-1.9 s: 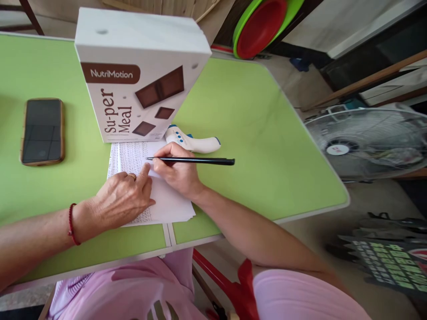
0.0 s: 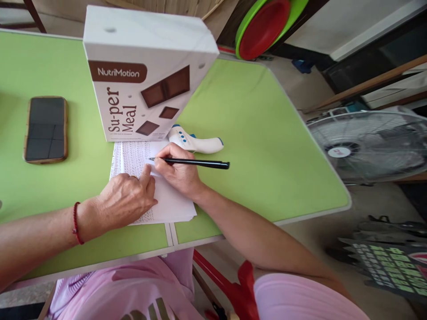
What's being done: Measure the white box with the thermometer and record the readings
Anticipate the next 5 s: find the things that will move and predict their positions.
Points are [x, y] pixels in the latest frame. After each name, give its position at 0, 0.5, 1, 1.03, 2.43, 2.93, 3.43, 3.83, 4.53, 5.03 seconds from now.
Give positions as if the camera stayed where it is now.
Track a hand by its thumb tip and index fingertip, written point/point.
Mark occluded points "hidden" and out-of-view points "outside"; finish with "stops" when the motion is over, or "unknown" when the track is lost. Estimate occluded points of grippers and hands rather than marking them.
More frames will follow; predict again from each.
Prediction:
white NutriMotion Super Meal box: [146, 84] [146, 84] [146, 84] [146, 84] [146, 84] [142, 86] [143, 89] [145, 92] stops
white and blue infrared thermometer: [193, 142] [193, 142] [193, 142] [193, 142] [193, 142] [193, 142] [200, 131] [178, 158] [166, 159] [165, 158]
black pen: [189, 162] [191, 162] [191, 163] [192, 162] [181, 180] [146, 189] stops
left hand: [154, 196]/[143, 185] [154, 195]/[144, 185] [154, 196]/[144, 185] [154, 196]/[144, 185] [131, 164]/[134, 170] [127, 132]/[110, 99] [126, 135]/[112, 107] [130, 135]/[124, 120] stops
right hand: [158, 158]/[161, 163] [160, 158]/[162, 163] [160, 158]/[164, 164] [160, 158]/[164, 164] [177, 159]/[169, 162] [180, 165]/[167, 165] [192, 149]/[199, 140] [170, 172]/[169, 169] [158, 171]/[161, 170] [157, 170]/[161, 171]

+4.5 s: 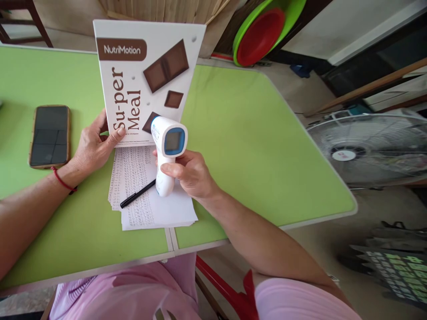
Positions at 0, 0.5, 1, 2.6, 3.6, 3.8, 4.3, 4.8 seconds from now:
white NutriMotion Super Meal box: [145, 87] [146, 86] [146, 87] [137, 79] stops
white and blue infrared thermometer: [167, 153] [166, 152] [166, 153] [197, 140] [197, 135] stops
black pen: [145, 189] [145, 189] [145, 189] [145, 189] [145, 189] [145, 183] [209, 111] [198, 159]
left hand: [131, 131]/[127, 115] [131, 131]/[127, 116] [131, 130]/[127, 117] [124, 131]/[101, 99] [122, 128]/[68, 63] [122, 133]/[73, 59] [161, 201]/[172, 197] [154, 225]/[173, 195]
right hand: [159, 167]/[162, 168] [158, 167]/[162, 168] [157, 167]/[162, 167] [201, 152]/[197, 142] [180, 156]/[172, 157] [163, 170]/[162, 174] [172, 155]/[178, 156] [160, 159]/[165, 162]

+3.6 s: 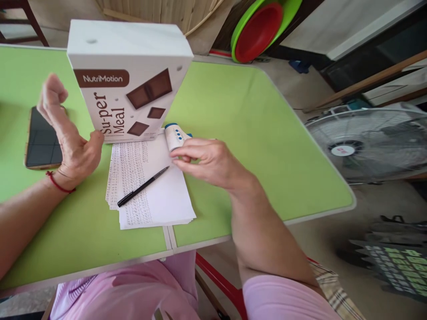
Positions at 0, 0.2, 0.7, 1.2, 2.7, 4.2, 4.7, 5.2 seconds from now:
black pen: [143, 186] [141, 187] [197, 120] [189, 164] [186, 165] [190, 161] stops
left hand: [116, 137]/[64, 78] [117, 142]/[67, 80] [156, 204]/[166, 200] [150, 226]/[168, 197] stops
right hand: [174, 160]/[167, 161] [159, 174]/[158, 177] [167, 159]/[172, 160] [155, 163]/[160, 166] [154, 163]/[160, 168] [158, 161]/[164, 166] stops

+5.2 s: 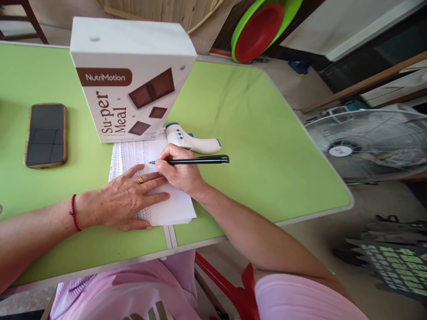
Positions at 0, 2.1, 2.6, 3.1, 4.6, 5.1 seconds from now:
black pen: [189, 161] [154, 174] [155, 175] [154, 166] [234, 237] [237, 238]
right hand: [159, 160]/[163, 165] [169, 172]/[163, 169] [166, 174]/[162, 171] [169, 177]/[164, 178] [227, 238]/[233, 229] [220, 237]/[221, 238]

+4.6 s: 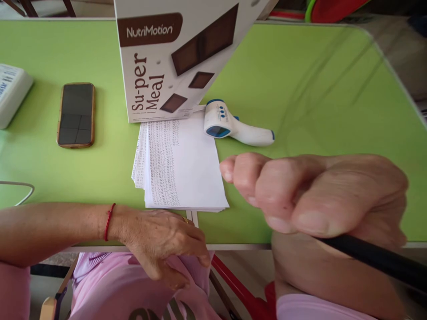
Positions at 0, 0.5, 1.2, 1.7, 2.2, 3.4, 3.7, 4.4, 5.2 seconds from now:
white NutriMotion Super Meal box: [179, 53] [179, 53] [179, 53] [179, 53] hidden [187, 51] [187, 55] [189, 55] [182, 37]
white and blue infrared thermometer: [234, 128] [234, 128] [234, 128] [234, 128] [234, 128] [204, 140] [201, 145] [199, 146] [250, 117]
black pen: hidden hidden hidden [207, 134] [173, 165] stops
left hand: [184, 288]/[205, 270] [183, 288]/[204, 273] [183, 289]/[204, 271] [139, 109]/[141, 128] unknown

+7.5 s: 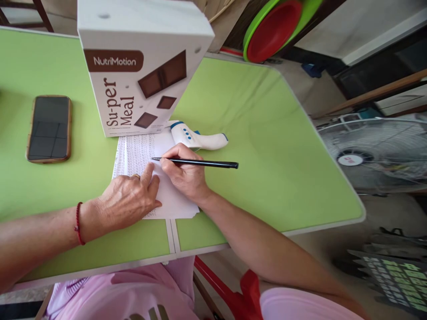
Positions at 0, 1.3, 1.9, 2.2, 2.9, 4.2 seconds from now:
black pen: [195, 162] [197, 161] [197, 162] [200, 162] [199, 161] [149, 184]
left hand: [154, 202]/[147, 182] [153, 199]/[147, 182] [151, 199]/[147, 182] [151, 199]/[147, 183] [151, 198]/[148, 182] [128, 129]/[105, 95]
right hand: [163, 158]/[166, 165] [165, 158]/[168, 165] [166, 158]/[169, 165] [168, 158]/[171, 165] [167, 157]/[170, 165] [170, 177]/[163, 180]

